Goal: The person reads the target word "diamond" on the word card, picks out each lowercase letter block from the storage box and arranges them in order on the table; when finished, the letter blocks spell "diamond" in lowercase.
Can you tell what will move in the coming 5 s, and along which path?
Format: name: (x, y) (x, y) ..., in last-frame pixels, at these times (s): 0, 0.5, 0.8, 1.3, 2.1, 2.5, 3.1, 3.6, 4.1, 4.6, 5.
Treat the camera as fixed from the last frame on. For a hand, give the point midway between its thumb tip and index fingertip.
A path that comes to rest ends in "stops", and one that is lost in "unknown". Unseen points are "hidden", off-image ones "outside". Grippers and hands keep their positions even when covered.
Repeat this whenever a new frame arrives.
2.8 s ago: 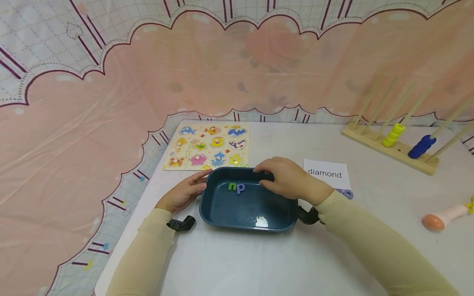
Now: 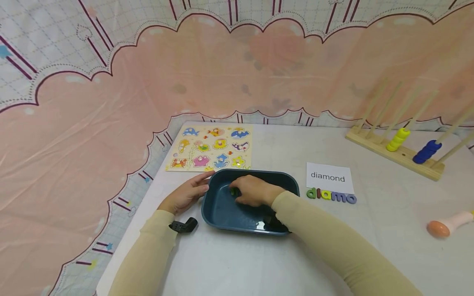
green letter n block: (235, 192) (235, 194) (235, 196) (235, 196) (235, 193) (245, 189) (266, 182) (289, 181) (319, 180) (341, 184) (353, 190)
right hand: (227, 194) (229, 195) (228, 196) (228, 197) (229, 193) (240, 190) (261, 183) (285, 181) (314, 180) (334, 185) (346, 189)

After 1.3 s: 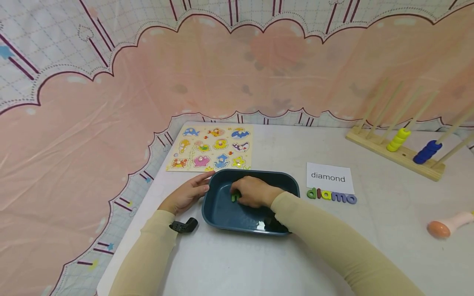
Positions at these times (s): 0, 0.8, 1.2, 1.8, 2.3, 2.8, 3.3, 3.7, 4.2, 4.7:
green letter n block: (236, 197) (235, 194) (245, 190) (267, 183) (290, 181) (320, 180) (341, 185) (353, 190) (362, 195) (363, 198)
right hand: (229, 198) (229, 194) (240, 190) (261, 183) (285, 181) (315, 181) (335, 185) (346, 190) (356, 195) (358, 198)

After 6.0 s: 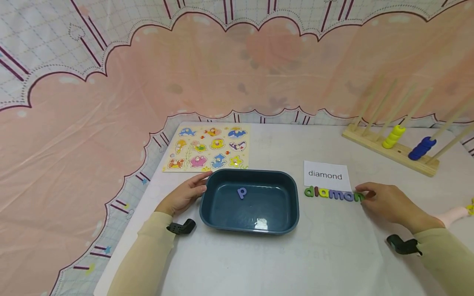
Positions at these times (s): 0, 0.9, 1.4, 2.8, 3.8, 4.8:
right hand: (353, 196) (331, 182) (301, 184) (236, 186) (234, 193) (233, 198)

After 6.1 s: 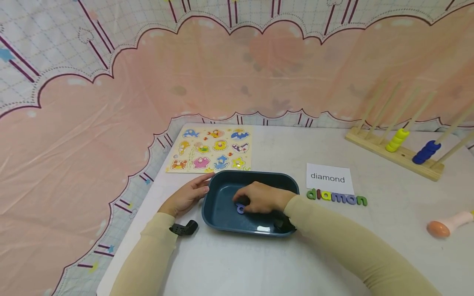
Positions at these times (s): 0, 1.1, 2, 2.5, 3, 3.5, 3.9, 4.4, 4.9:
purple letter d block: (241, 208) (244, 209) (243, 203) (253, 195) (273, 191) (305, 187) (333, 188) (363, 193) (375, 198)
right hand: (233, 206) (234, 208) (237, 202) (246, 194) (268, 189) (301, 187) (328, 187) (357, 193) (370, 198)

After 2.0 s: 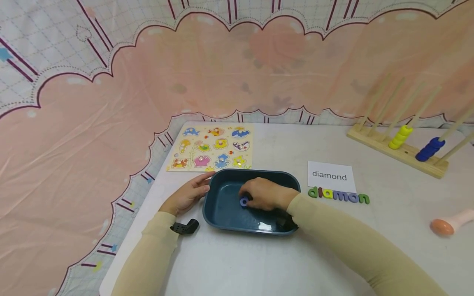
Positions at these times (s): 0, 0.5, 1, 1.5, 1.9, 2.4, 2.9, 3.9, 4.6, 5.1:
purple letter d block: (244, 201) (254, 194) (274, 190) (307, 185) (335, 186) (365, 192) (377, 196) stops
right hand: (238, 200) (247, 193) (269, 187) (302, 185) (329, 186) (359, 191) (372, 197) stops

